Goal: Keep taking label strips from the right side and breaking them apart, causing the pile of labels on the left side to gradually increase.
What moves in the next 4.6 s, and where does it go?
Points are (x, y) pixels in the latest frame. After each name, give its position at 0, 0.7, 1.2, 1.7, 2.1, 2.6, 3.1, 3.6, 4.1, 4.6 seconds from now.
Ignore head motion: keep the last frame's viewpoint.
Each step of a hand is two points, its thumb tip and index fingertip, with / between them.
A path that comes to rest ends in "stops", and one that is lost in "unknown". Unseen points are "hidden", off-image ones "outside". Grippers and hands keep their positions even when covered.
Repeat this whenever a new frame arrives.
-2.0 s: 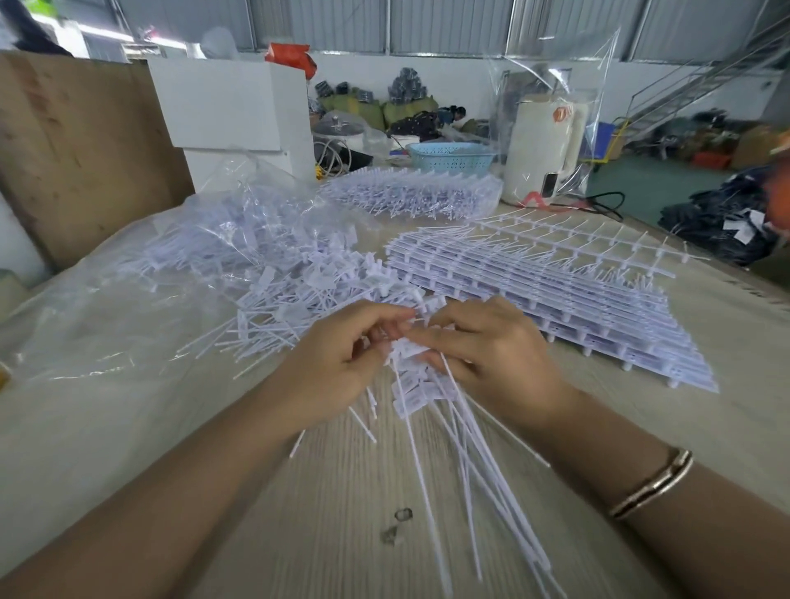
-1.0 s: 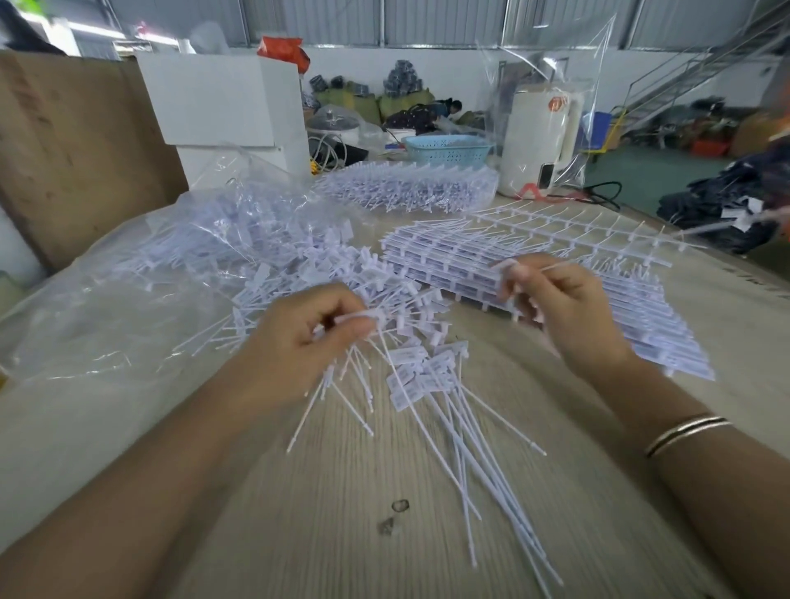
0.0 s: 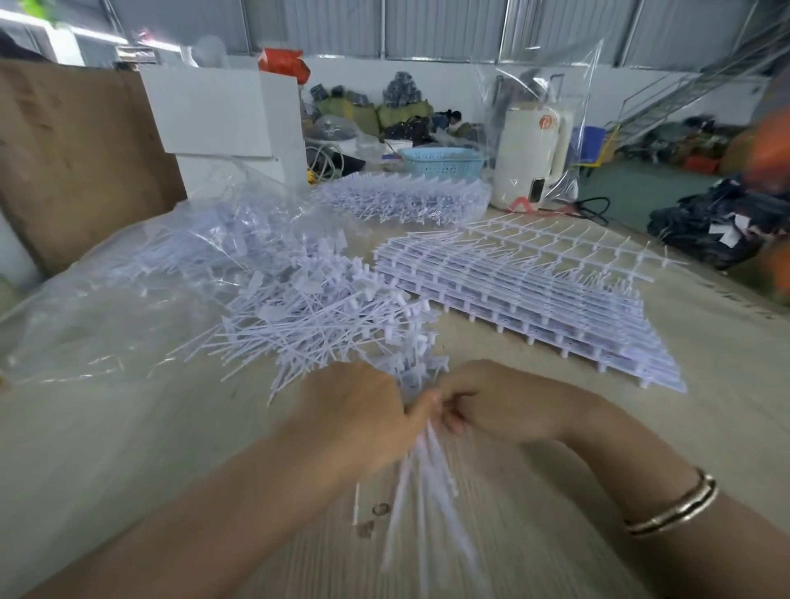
pile of loose white label ties: (323, 315) (323, 315) (323, 315) (325, 304) (317, 302) (294, 296) (278, 274) (298, 278) (295, 294) (295, 294)
bunch of white label ties: (420, 414) (460, 389) (328, 280) hidden hidden hidden hidden hidden hidden hidden
left hand: (445, 388)/(371, 425) (383, 423)/(448, 333) (328, 301)/(317, 273) (326, 376)/(313, 266) (299, 378)/(310, 277) (282, 358)/(284, 284) (349, 345)/(343, 264) (350, 327)/(365, 274) (498, 375)/(515, 355) (488, 370)/(494, 376)
right hand: (458, 401)/(442, 435) (524, 316)/(487, 312) (496, 333)/(460, 337) (370, 346)/(344, 290) (368, 340)/(360, 303) (340, 344)/(307, 312) (356, 325)/(338, 299) (492, 315)/(476, 307) (502, 255)/(489, 253) (502, 262)/(507, 277)

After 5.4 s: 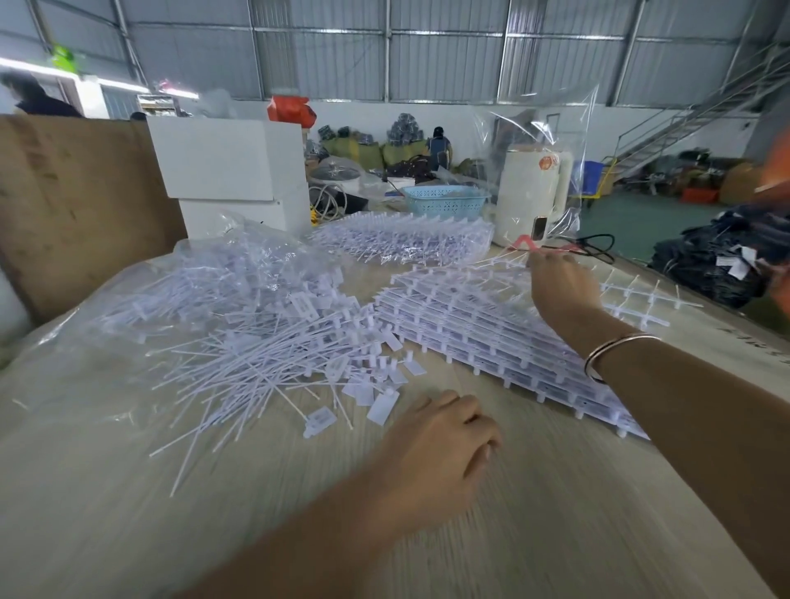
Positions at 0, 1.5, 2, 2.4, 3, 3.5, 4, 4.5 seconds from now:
white label strip: (531, 262) (377, 355) (273, 438) (261, 442) (228, 447) (199, 451) (195, 450) (213, 453)
single white label tie: hidden hidden hidden hidden (423, 425) (491, 367) (441, 459) (441, 459)
left hand: (491, 438)/(504, 440) (363, 359)/(374, 385) (317, 414)/(317, 453) (393, 415)/(397, 395) (384, 434)/(374, 436) (381, 437)/(371, 441) (363, 425)/(384, 404) (392, 433)/(399, 361)
right hand: (556, 273)/(543, 253) (490, 345)/(460, 346) (472, 447)/(428, 402) (436, 433)/(438, 440) (404, 422)/(403, 411) (473, 358)/(467, 378) (459, 427)/(405, 422) (391, 423)/(378, 422)

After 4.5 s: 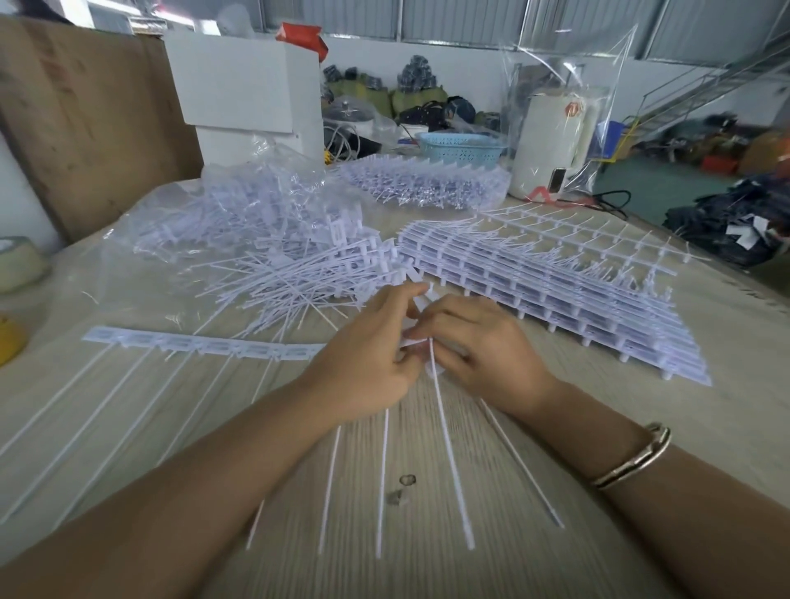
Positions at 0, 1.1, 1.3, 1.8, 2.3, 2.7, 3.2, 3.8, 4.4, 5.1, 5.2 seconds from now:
white label strip: (265, 350) (255, 352) (254, 350) (279, 348) (291, 339) (291, 328) (276, 336) (311, 342) stops
single white label tie: (428, 342) (472, 328) (461, 332) (449, 341) (437, 351) (437, 351) (437, 351) (437, 351) (437, 351) hidden hidden
single white label tie: hidden hidden hidden (431, 343) (438, 334) (450, 326) (468, 326) hidden hidden hidden hidden
left hand: (423, 344)/(432, 281) (407, 351)/(404, 344) (401, 334)/(395, 325) (425, 341)/(408, 332) (406, 332)/(401, 335) (416, 338)/(408, 333) (399, 333)/(411, 310) (418, 344)/(426, 308) (410, 342)/(399, 340) (394, 342)/(414, 315) (399, 342)/(416, 312)
right hand: (423, 334)/(411, 334) (443, 327)/(426, 306) (462, 347)/(425, 315) (427, 337)/(404, 324) (427, 335)/(424, 322) (434, 322)/(427, 329) (471, 327)/(442, 306) (436, 342)/(412, 304) (436, 331)/(432, 319) (480, 340)/(428, 320) (460, 337)/(423, 309)

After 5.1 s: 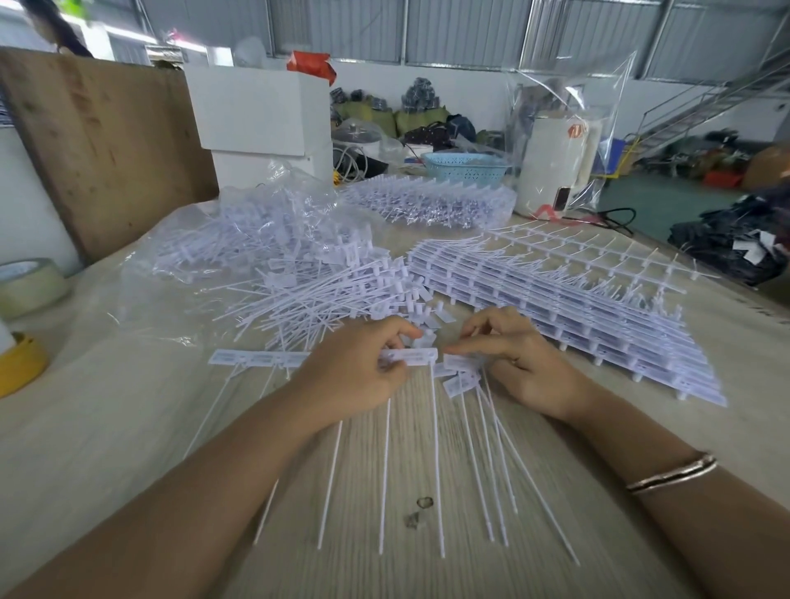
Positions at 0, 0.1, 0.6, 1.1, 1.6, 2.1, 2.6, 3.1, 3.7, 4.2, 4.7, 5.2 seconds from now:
white label strip: (323, 358) (324, 359) (375, 358) (365, 351) (363, 364) (371, 376) (369, 362) (332, 386) (347, 377) (358, 370) (355, 373) (375, 382)
single white label tie: hidden hidden hidden hidden hidden hidden hidden hidden hidden (436, 360) (467, 349) hidden
left hand: (407, 362)/(426, 335) (412, 362)/(429, 332) (411, 349)/(426, 331) (363, 364)/(389, 336) (370, 379)/(384, 357) (377, 388)/(387, 375) (379, 359)/(396, 356) (394, 383)/(387, 383) (381, 372)/(401, 362) (388, 376)/(382, 375) (395, 371)/(393, 373) (386, 369)/(401, 363)
right hand: (494, 360)/(441, 339) (473, 357)/(436, 329) (455, 347)/(438, 335) (457, 341)/(444, 327) (457, 354)/(445, 346) (458, 351)/(458, 370) (449, 353)/(440, 342) (451, 348)/(451, 365) (425, 373)/(409, 347) (431, 365)/(425, 354) (460, 339)/(451, 326) (413, 380)/(394, 358)

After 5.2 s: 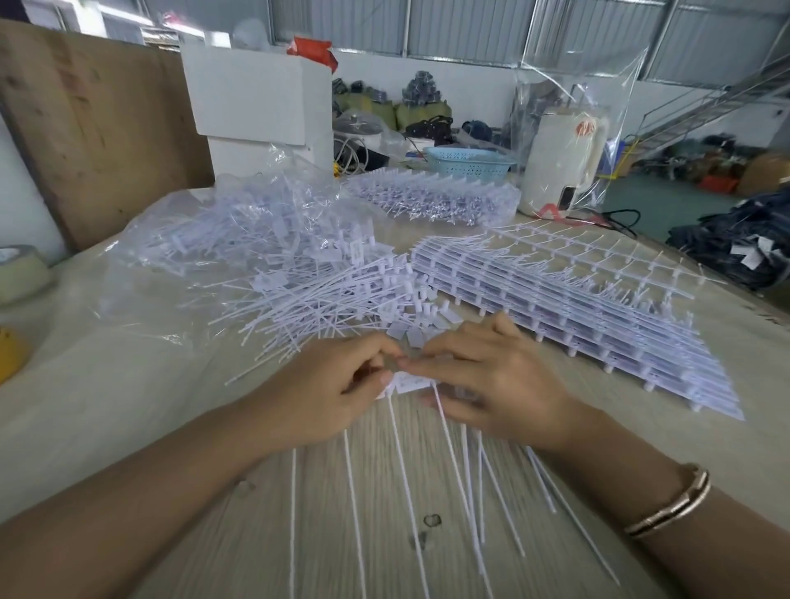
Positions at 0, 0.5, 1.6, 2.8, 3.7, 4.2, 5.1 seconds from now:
white label strip: (380, 388) (359, 370) (383, 370) (409, 357) (406, 347) hidden hidden
single white label tie: (422, 382) (444, 364) hidden hidden hidden hidden hidden
single white label tie: hidden hidden hidden (464, 368) (492, 322) hidden hidden
bunch of white label ties: hidden hidden hidden (467, 397) (467, 397) (454, 379) (415, 259)
left hand: (392, 374)/(408, 368) (394, 384)/(380, 379) (396, 385)/(392, 374) (405, 365)/(397, 371) (410, 354)/(395, 365) (443, 385)/(372, 427) (369, 283)/(381, 291)
right hand: (420, 386)/(400, 362) (448, 355)/(437, 358) (431, 366)/(424, 359) (440, 352)/(425, 338) (492, 322)/(465, 293) (542, 363)/(540, 399) (561, 326)/(524, 322)

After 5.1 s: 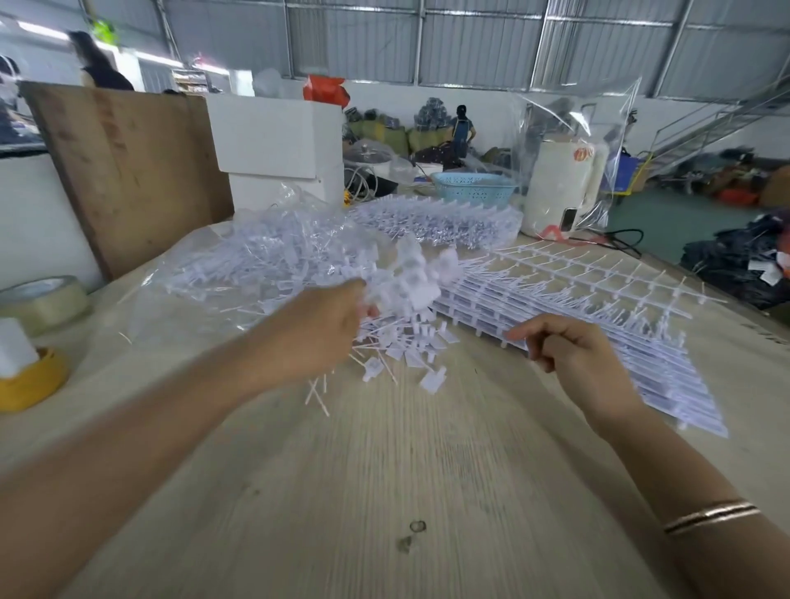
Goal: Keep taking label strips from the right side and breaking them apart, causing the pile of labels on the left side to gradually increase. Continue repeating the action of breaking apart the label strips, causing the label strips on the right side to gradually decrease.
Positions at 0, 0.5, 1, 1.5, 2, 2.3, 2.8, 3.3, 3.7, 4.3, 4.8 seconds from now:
bunch of white label ties: (397, 287) (359, 292) hidden hidden hidden hidden hidden hidden hidden hidden hidden
white label strip: hidden hidden hidden hidden (528, 289) (531, 293) (531, 246) (550, 232) (556, 237) (439, 349) (450, 381)
left hand: (362, 307)/(373, 314) (323, 308)/(323, 275) (429, 411)/(450, 389) (465, 401)/(467, 396) (471, 406)/(481, 410) (468, 405)/(480, 411) (468, 407)/(481, 411) (473, 359)/(493, 353) (502, 332)/(508, 316) (461, 294)/(483, 288) (428, 322)/(449, 335)
right hand: (545, 345)/(507, 341) (526, 360)/(488, 366) (515, 369)/(479, 377) (502, 358)/(467, 365) (540, 288)/(540, 299) (528, 291)/(541, 305) (530, 238)/(538, 232) (543, 226)/(527, 223) (547, 225)/(534, 216) (448, 344)/(434, 327) (454, 364)/(448, 326)

